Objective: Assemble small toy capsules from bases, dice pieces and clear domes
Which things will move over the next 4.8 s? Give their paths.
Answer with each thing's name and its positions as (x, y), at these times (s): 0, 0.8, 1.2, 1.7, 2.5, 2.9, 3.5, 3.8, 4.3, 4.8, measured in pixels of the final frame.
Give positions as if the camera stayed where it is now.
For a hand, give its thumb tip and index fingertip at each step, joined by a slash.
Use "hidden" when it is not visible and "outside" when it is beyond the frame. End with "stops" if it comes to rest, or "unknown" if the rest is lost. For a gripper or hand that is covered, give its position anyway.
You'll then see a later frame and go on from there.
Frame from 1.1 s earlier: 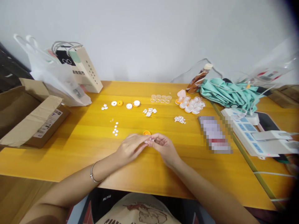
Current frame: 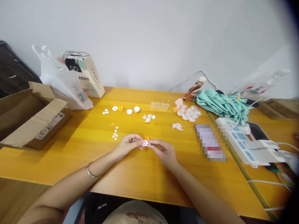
white dice piece: (146, 143) (147, 141) (147, 139) (147, 139) (147, 142) (149, 142) (142, 134) (144, 136) (146, 137) (146, 138)
white dice piece: (144, 117) (143, 118) (138, 132) (142, 133) (145, 141) (147, 142) (142, 134) (144, 136) (145, 137) (145, 139)
left hand: (144, 141)/(145, 143) (141, 117)/(144, 118) (137, 132)/(141, 131) (141, 136)/(141, 135) (144, 146)/(148, 139) (146, 148)/(150, 140) (141, 136)/(143, 132) (144, 138)/(145, 135) (146, 140)/(148, 140) (146, 140)/(147, 140)
right hand: (149, 146)/(147, 143) (150, 142)/(151, 141) (151, 140)/(151, 138) (150, 141)/(151, 139) (149, 145)/(150, 140) (148, 143)/(157, 138) (147, 143)/(150, 135) (146, 143)/(147, 135) stops

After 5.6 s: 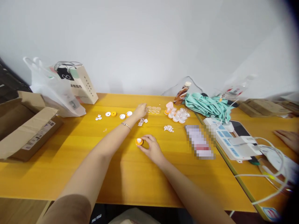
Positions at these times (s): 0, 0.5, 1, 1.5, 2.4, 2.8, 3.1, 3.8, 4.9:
orange capsule base: (139, 142) (140, 142) (138, 145) (140, 146) (140, 146) (139, 147) (138, 149) (140, 146) (139, 145)
clear plastic dome: (146, 110) (136, 130) (135, 138) (138, 141) stops
left hand: (146, 110)/(148, 105) (137, 132)/(137, 124) (134, 140)/(135, 133) (136, 143)/(138, 137) (139, 143)/(138, 138) (139, 143)/(140, 136) (138, 141)/(140, 137) (141, 144)/(136, 140) (138, 141)/(137, 138)
right hand: (140, 145)/(139, 139) (139, 146)/(140, 140) (138, 149)/(138, 142) (138, 151)/(140, 143) (138, 149)/(142, 145) (138, 148)/(141, 146) (141, 147)/(139, 144) (137, 150)/(142, 144) (138, 149)/(142, 145)

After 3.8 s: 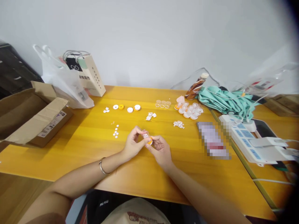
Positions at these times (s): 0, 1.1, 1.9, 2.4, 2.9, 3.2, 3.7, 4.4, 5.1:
orange capsule base: (149, 141) (149, 140) (148, 140) (148, 142) (149, 142) (148, 142) (149, 141) (148, 142) (152, 133)
white dice piece: (146, 136) (147, 135) (147, 134) (147, 136) (147, 135) (146, 135) (148, 135) (147, 135) (156, 131)
white dice piece: (146, 136) (147, 135) (147, 134) (147, 136) (147, 135) (146, 135) (148, 135) (147, 135) (156, 131)
clear plastic dome: (146, 135) (147, 134) (147, 132) (147, 135) (147, 135) (146, 135) (147, 135) (147, 135) (157, 131)
left hand: (149, 139)/(145, 135) (146, 136)/(146, 133) (144, 136)/(146, 124) (141, 129)/(150, 130) (147, 137)/(148, 131) (149, 137)/(151, 134) (149, 143)/(154, 136) (148, 142)/(155, 138) (150, 146)/(151, 131)
right hand: (145, 144)/(150, 139) (146, 144)/(151, 140) (148, 141)/(150, 139) (150, 140)/(148, 138) (150, 139)/(149, 139) (148, 142)/(150, 141) (150, 142)/(152, 137) (149, 142)/(149, 135) (153, 134)/(155, 130)

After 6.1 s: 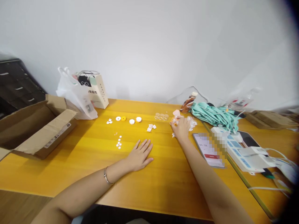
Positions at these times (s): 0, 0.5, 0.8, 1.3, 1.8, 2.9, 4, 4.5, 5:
white round push button: (108, 123) (108, 123) (108, 123) (107, 123) (126, 124) (149, 151) hidden hidden hidden
orange capsule base: (124, 118) (124, 118) (124, 118) (124, 118) (124, 118) (123, 118) (150, 152) stops
right hand: (172, 122)/(177, 119) (157, 150)/(155, 140) (157, 150)/(155, 140) (157, 150)/(155, 140) (157, 150)/(155, 140) (157, 151)/(155, 140) (156, 150)/(154, 142) (152, 153)/(149, 148) (151, 153)/(149, 147)

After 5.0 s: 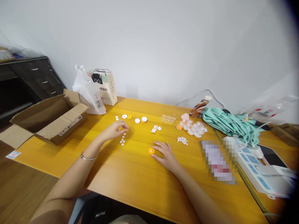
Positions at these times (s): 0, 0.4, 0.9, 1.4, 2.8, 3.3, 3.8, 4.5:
tiny metal spring: (121, 130) (120, 130) (126, 129) (150, 150) hidden hidden hidden hidden
left hand: (128, 130)/(128, 130) (122, 132)/(120, 131) (126, 130)/(127, 131) (149, 150)/(150, 151) (146, 152)/(151, 150) stops

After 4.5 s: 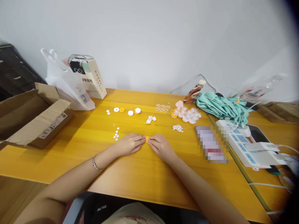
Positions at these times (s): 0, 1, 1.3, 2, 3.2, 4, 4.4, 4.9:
small white disc: (117, 132) (117, 132) (118, 134) (119, 133) (144, 141) stops
small white disc: (114, 137) (114, 137) (114, 137) (114, 137) (114, 137) (115, 137) (117, 138) (145, 148)
left hand: (142, 145)/(148, 141) (117, 133)/(117, 135) (119, 134)/(119, 137) (119, 133)/(118, 137) (142, 144)/(142, 144) (114, 141)/(116, 140) (115, 139)/(116, 141) (145, 150)/(146, 149)
right hand: (149, 143)/(146, 142) (149, 143)/(147, 141) (149, 143)/(148, 138) (148, 143)/(147, 136) (146, 144)/(145, 139) (147, 145)/(145, 139) (148, 144)/(146, 138) (146, 152)/(142, 146)

